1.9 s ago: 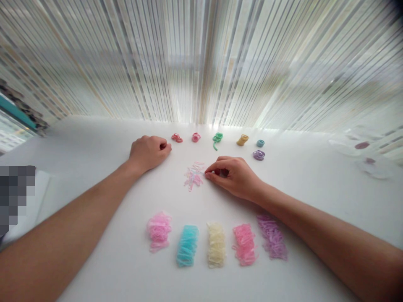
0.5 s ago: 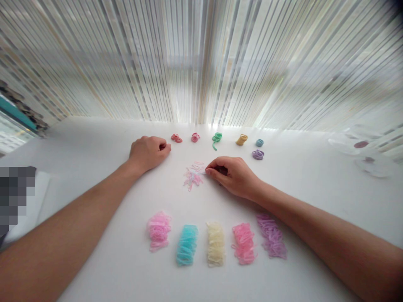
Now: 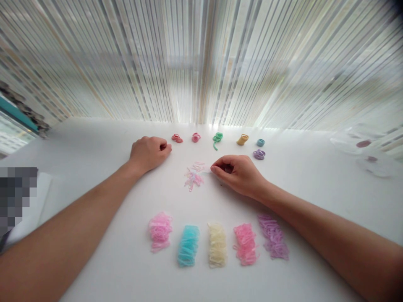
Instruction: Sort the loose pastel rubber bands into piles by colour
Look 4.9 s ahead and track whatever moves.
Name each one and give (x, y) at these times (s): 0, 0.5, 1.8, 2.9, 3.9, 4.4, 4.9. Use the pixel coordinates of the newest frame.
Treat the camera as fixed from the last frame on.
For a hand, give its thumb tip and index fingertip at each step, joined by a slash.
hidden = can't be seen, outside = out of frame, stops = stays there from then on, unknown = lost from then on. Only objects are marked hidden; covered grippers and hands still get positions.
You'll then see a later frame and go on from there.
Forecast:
purple rubber band: (207, 170) (213, 171) (222, 166) (274, 222) hidden hidden hidden
left hand: (168, 146)/(162, 154) (168, 146)/(162, 154) (169, 145)/(161, 153) (166, 146)/(159, 147) (166, 146)/(159, 147) (168, 146)/(161, 150) (169, 146)/(161, 154)
right hand: (214, 170)/(211, 173) (220, 172)/(217, 172) (228, 164)/(229, 168) (284, 225)/(289, 231) (289, 196)/(290, 201) (285, 184)/(285, 185) (283, 180)/(282, 182)

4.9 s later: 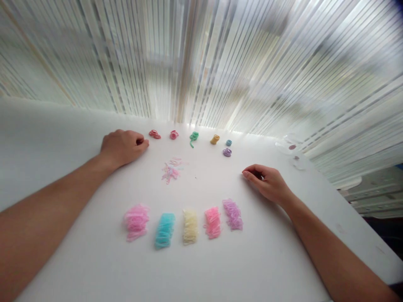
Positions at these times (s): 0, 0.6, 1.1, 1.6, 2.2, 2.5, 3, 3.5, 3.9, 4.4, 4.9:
right hand: (243, 173)/(243, 175) (245, 167)/(247, 172) (245, 168)/(247, 172) (245, 169)/(246, 173) (244, 168)/(245, 173) (237, 168)/(238, 171) (193, 157)/(196, 158) (189, 166)/(189, 165) (187, 165)/(189, 167) stops

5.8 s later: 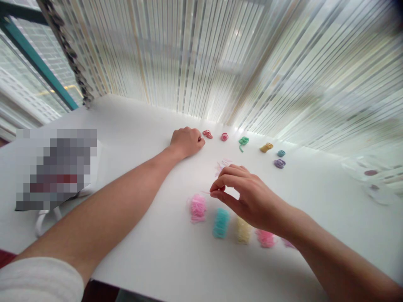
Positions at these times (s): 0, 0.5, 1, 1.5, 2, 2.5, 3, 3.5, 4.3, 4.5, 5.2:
light pink rubber band: (206, 194) (198, 212) (198, 214) hidden hidden hidden hidden hidden hidden hidden hidden
light pink rubber band: hidden hidden hidden hidden hidden hidden (228, 163) (228, 165) (238, 169) stops
right hand: (212, 192)/(213, 197) (205, 212)/(207, 218) (204, 214)/(206, 221) (208, 215)/(211, 222) (259, 158)/(261, 159) (244, 165)/(242, 166) (234, 163)/(231, 164) (232, 165)/(231, 167) (243, 167)/(243, 171) (245, 166)/(246, 170) (243, 170)/(244, 172)

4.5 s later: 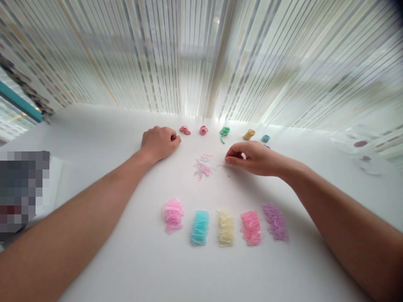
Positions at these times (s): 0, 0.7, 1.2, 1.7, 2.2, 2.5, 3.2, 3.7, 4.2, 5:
light pink rubber band: (221, 164) (219, 164) (217, 165) (215, 169) (211, 178) (197, 195) (168, 229) (170, 228) hidden hidden
right hand: (226, 160)/(229, 164) (225, 165)/(227, 167) (221, 165)/(227, 169) (218, 169)/(226, 174) (216, 175)/(223, 181) (203, 192)/(210, 199) (179, 225)/(180, 236) (181, 228)/(182, 238) (211, 196)/(215, 200) (226, 162)/(220, 158)

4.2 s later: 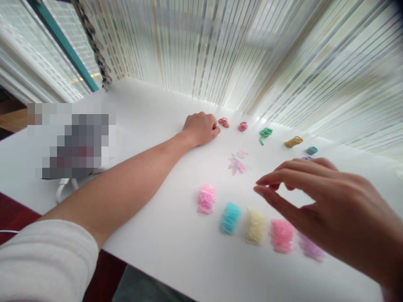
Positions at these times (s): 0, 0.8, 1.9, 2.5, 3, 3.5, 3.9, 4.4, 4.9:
coral pink rubber band: (244, 152) (244, 152) (254, 153) (248, 153) (258, 149) (286, 162) (295, 205) (298, 228) (291, 228)
left hand: (215, 128)/(211, 132) (213, 126)/(205, 132) (214, 126)/(204, 132) (214, 126)/(204, 132) (214, 126)/(205, 133) (214, 126)/(206, 133) (214, 126)/(205, 131) (214, 125)/(203, 129) (213, 125)/(202, 129)
right hand: (262, 188)/(260, 194) (264, 161)/(256, 156) (267, 160)/(255, 160) (256, 156)/(252, 156) (267, 149)/(262, 153) (302, 162)/(290, 166) (311, 208)/(302, 209) (319, 235)/(310, 237) (311, 235)/(300, 238)

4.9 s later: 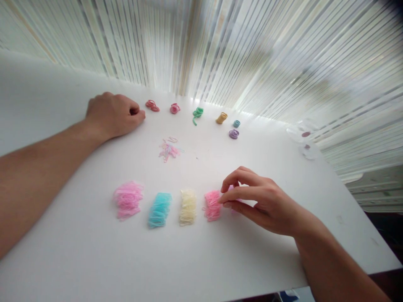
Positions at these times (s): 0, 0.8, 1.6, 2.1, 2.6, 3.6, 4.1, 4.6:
light blue rubber band: hidden hidden hidden hidden hidden (180, 151) (190, 147) (192, 148)
right hand: (227, 201)/(220, 208) (236, 184)/(231, 189) (241, 151)/(238, 155) (233, 118)/(231, 123) (201, 91)/(203, 101) (188, 151)/(189, 154) (197, 151)/(200, 152) (197, 152)/(200, 152)

